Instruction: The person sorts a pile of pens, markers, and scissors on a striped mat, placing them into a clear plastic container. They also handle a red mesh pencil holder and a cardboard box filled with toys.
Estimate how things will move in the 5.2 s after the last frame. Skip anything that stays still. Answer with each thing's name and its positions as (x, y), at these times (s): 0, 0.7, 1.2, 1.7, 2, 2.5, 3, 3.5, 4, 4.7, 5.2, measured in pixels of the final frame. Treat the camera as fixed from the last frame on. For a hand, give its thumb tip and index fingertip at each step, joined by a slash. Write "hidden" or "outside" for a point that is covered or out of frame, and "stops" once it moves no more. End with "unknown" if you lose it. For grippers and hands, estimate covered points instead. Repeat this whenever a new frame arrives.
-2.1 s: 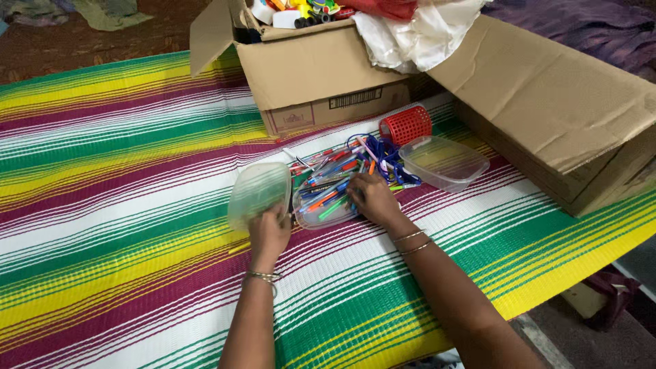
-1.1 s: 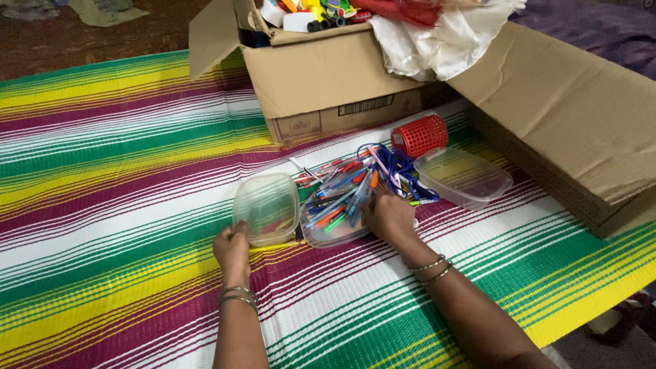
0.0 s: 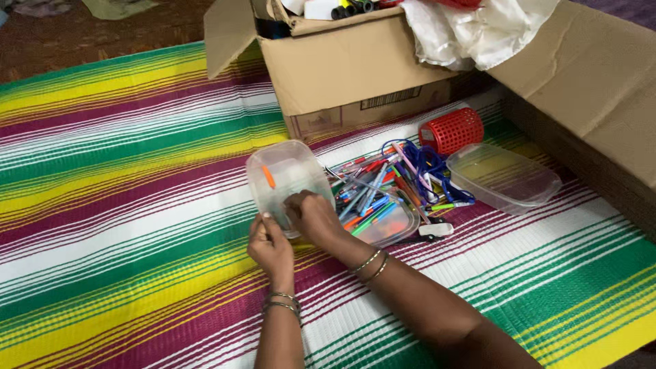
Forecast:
clear plastic container: (287, 184) (287, 187) (313, 189) (298, 189) (299, 189) (298, 190) (303, 191) (312, 189) (313, 188) (279, 186) (279, 191)
orange-capped pen: (275, 192) (274, 197) (303, 192) (289, 195) (291, 195) (291, 196) (294, 194) (303, 192) (304, 188) (276, 190) (275, 197)
clear pen with blue tip: hidden (352, 157) (316, 181) (304, 193) (306, 193) (305, 195) (307, 192) hidden hidden hidden hidden
white pen with pale blue cap: hidden hidden hidden hidden hidden (364, 182) (328, 160) (312, 188) (307, 188) (284, 190) (285, 193)
left hand: (266, 216)/(275, 232) (264, 215)/(274, 224) (287, 214)/(294, 222) (273, 216)/(284, 232) (274, 216)/(284, 232) (273, 216)/(284, 234) (278, 214)/(287, 219) (289, 214)/(296, 224) (289, 214)/(295, 222) (262, 216)/(275, 227) (260, 218)/(272, 231)
right hand: (290, 208)/(292, 203) (362, 178)/(367, 172) (314, 204)/(319, 197) (377, 167)/(373, 165) (388, 183)/(373, 170) (390, 185)/(384, 185) (344, 185)/(350, 174) (316, 212)/(323, 199) (315, 213)/(317, 207) (363, 165)/(357, 161) (413, 157)/(413, 154)

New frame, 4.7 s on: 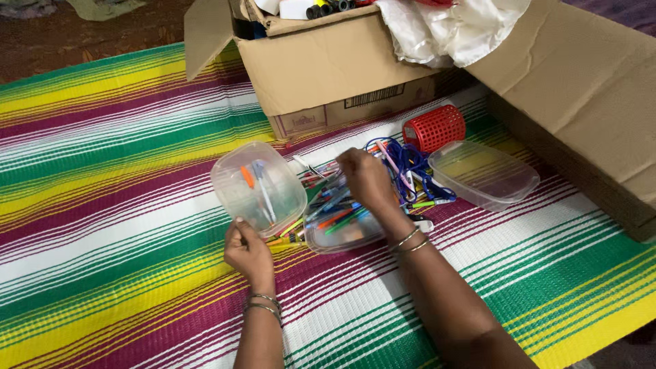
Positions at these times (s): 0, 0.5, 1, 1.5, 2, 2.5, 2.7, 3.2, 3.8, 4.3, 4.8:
clear plastic container: (258, 189) (259, 193) (264, 194) (297, 195) (305, 199) (307, 197) (307, 197) (305, 197) (302, 197) (303, 196) (307, 199)
orange-capped pen: (255, 193) (255, 199) (260, 199) (289, 197) (299, 193) (303, 197) (303, 197) (300, 198) (296, 198) (300, 184) (305, 185)
white pen with pale blue cap: (263, 192) (266, 195) (272, 196) (300, 205) (309, 191) (319, 176) (316, 206) (313, 201) (309, 200) (312, 177) (318, 178)
purple-capped pen: hidden hidden hidden (314, 194) (307, 197) (310, 197) (310, 198) (307, 198) (303, 198) (306, 181) (312, 181)
pink pen: (392, 162) (392, 162) (392, 162) (392, 162) (392, 162) (392, 162) (392, 162) (383, 159) (322, 153) (292, 199) (302, 199)
left hand: (241, 219)/(255, 230) (240, 221)/(253, 234) (245, 221)/(252, 233) (271, 219)/(274, 232) (280, 220)/(283, 221) (282, 218)/(282, 236) (282, 218)/(283, 234) (278, 219)/(281, 230) (276, 218)/(280, 231) (281, 219)/(282, 225) (283, 221)/(281, 238)
right hand: (343, 166)/(338, 162) (396, 157)/(396, 153) (386, 180)/(388, 176) (319, 197)/(316, 185) (307, 201)/(308, 195) (311, 202)/(315, 194) (321, 186)/(318, 178) (391, 170)/(401, 169) (322, 171)/(327, 171) (293, 210)/(302, 207) (297, 212)/(306, 212)

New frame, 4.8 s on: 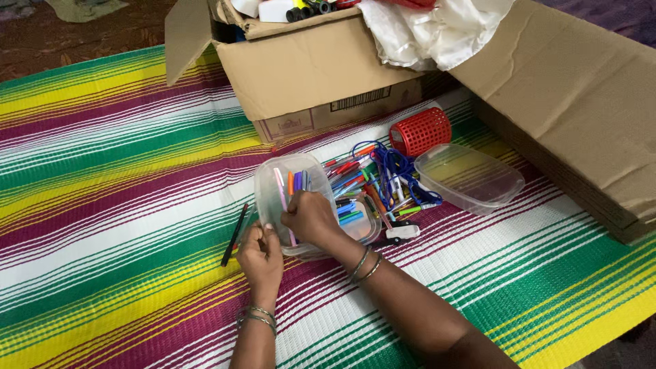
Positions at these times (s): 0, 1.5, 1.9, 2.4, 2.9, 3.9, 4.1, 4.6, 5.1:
clear plastic container: (294, 203) (257, 200) (261, 200) (279, 202) (270, 202) (265, 201) (265, 202) (272, 202) (271, 203)
orange-capped pen: (291, 189) (258, 200) (261, 202) (276, 204) (268, 205) (263, 202) (264, 203) stops
white pen with pale blue cap: (304, 181) (270, 201) (273, 202) (288, 206) (280, 209) (275, 206) (275, 206) stops
purple-capped pen: (298, 184) (263, 198) (266, 199) (282, 202) (273, 201) stops
pink pen: (285, 206) (254, 201) (254, 203) (267, 206) (257, 207) stops
maroon-capped pen: hidden hidden (317, 177) (287, 191) (278, 196) (274, 196) (274, 196) (282, 196) (280, 197)
red-capped pen: hidden hidden hidden hidden hidden hidden hidden (329, 203) (328, 182)
left hand: (270, 226)/(268, 243) (240, 228)/(248, 238) (240, 228)/(248, 233) (250, 227)/(256, 239) (244, 229)/(252, 239) stops
right hand: (284, 216)/(294, 216) (336, 166)/(328, 160) (338, 180)/(332, 179) (303, 177)/(296, 167) (317, 174)/(305, 164) (331, 201)/(324, 200) (331, 203)/(325, 201) (317, 175)/(311, 176) (330, 188)/(342, 187)

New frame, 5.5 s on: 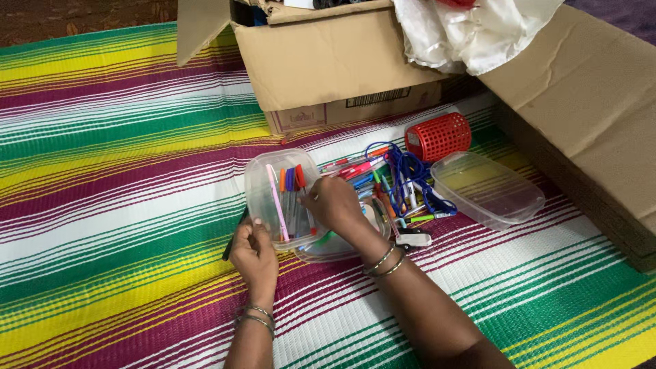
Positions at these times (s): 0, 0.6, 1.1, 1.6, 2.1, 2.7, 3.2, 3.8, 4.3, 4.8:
clear plastic container: (286, 198) (263, 191) (272, 192) (269, 192) (253, 193) (266, 193) (261, 193) (255, 194) (262, 194) (300, 204)
orange-capped pen: (283, 198) (263, 192) (270, 191) (267, 191) (253, 195) (264, 195) (257, 195) (251, 197) (258, 195) (294, 198)
purple-capped pen: (289, 196) (268, 190) (275, 189) (272, 189) (257, 192) (269, 193) (262, 194) (254, 194) (262, 194) (298, 198)
pink pen: (278, 202) (256, 198) (264, 198) (261, 197) (246, 200) (258, 201) (255, 201) (247, 201) (255, 200) (290, 207)
maroon-capped pen: (295, 193) (272, 186) (279, 186) (276, 186) (260, 189) (273, 189) hidden hidden hidden hidden
red-capped pen: (304, 195) (284, 186) (288, 182) (282, 185) (266, 185) (279, 188) (268, 188) (262, 189) (270, 189) (305, 200)
red-capped pen: hidden hidden hidden hidden (324, 177) (312, 139) (277, 189) (271, 188) (279, 190) (311, 201)
left hand: (258, 221)/(263, 225) (239, 223)/(249, 236) (250, 222)/(254, 227) (247, 222)/(252, 230) (233, 225)/(241, 231) (241, 223)/(248, 233) (242, 223)/(250, 234) (235, 225)/(242, 235) (240, 224)/(247, 231) (267, 224)/(271, 236)
right hand: (301, 200)/(313, 199) (337, 175)/(339, 173) (287, 216)/(294, 199) (311, 184)/(310, 181) (326, 191)/(312, 177) (332, 149)/(328, 141) (285, 220)/(283, 209) (337, 176)/(324, 167) (342, 156)/(343, 146) (305, 180)/(314, 161)

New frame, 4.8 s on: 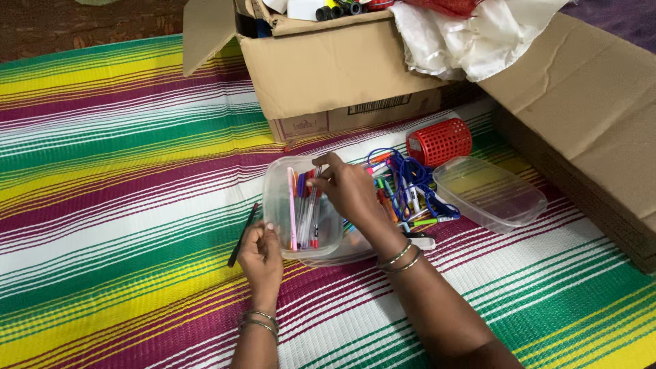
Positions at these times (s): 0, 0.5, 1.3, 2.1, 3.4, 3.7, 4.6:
clear plastic container: (302, 206) (266, 197) (269, 199) (267, 198) (227, 199) (237, 199) (264, 208)
orange-capped pen: (296, 201) (262, 200) (264, 200) (261, 198) (218, 201) hidden hidden
purple-capped pen: (300, 201) (266, 197) (269, 198) (266, 198) (226, 200) (237, 199) (265, 207)
pink pen: (292, 209) (259, 204) (261, 204) (259, 203) (223, 207) (230, 205) (257, 216)
red-capped pen: (308, 202) (276, 192) (280, 192) (278, 192) (237, 193) (248, 191) (275, 202)
red-capped pen: (314, 203) (283, 192) (287, 193) (283, 192) (241, 191) (252, 189) (279, 202)
light blue pen: (326, 209) (326, 209) (335, 159) (288, 194) (236, 193) (234, 198) (278, 223)
left hand: (270, 227)/(274, 238) (244, 227)/(252, 238) (243, 226)/(252, 236) (243, 226)/(250, 236) (212, 232)/(227, 239) (213, 229)/(230, 243) (234, 226)/(243, 242)
right hand: (308, 182)/(316, 164) (351, 155)/(349, 146) (334, 170)/(330, 165) (322, 181)/(312, 180) (357, 174)/(355, 162) (335, 178)/(330, 166) (364, 213)/(362, 202)

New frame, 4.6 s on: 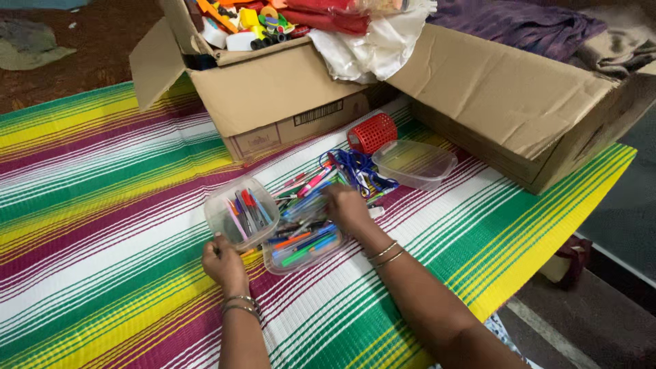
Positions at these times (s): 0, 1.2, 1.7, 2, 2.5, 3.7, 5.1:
clear plastic container: (242, 213) (274, 203) (289, 198) (289, 198) (272, 200) (180, 226) (188, 226)
clear plastic container: (414, 164) (414, 164) (414, 164) (414, 164) (414, 164) (276, 190) (264, 195)
orange-capped pen: hidden (268, 207) (279, 199) hidden hidden hidden hidden
purple-capped pen: (243, 212) (271, 204) (283, 198) (283, 198) (266, 202) hidden hidden
pink pen: (237, 221) (268, 207) (282, 202) (282, 203) (266, 205) (177, 235) (187, 234)
red-capped pen: (251, 207) (287, 199) (298, 192) (299, 193) (280, 193) (187, 221) (197, 218)
red-capped pen: (254, 206) (285, 202) (297, 196) (297, 196) (278, 196) hidden hidden
light blue pen: (259, 206) (290, 204) (303, 198) hidden hidden hidden hidden
magenta-capped pen: hidden (329, 157) (314, 167) (308, 185) (285, 192) (190, 219) (199, 216)
blue pen with cord: hidden hidden hidden hidden (361, 166) (361, 166) (297, 203)
left hand: (217, 234)/(227, 247) (244, 229)/(248, 240) (268, 229)/(265, 243) (267, 229)/(263, 246) (251, 230)/(255, 239) (180, 252)/(169, 260) (292, 211)/(279, 198)
right hand: (328, 201)/(325, 192) (333, 169)/(332, 161) (312, 191)/(316, 170) (310, 194)/(311, 183) (358, 171)/(359, 167) (315, 200)/(299, 191) (314, 202)/(304, 195)

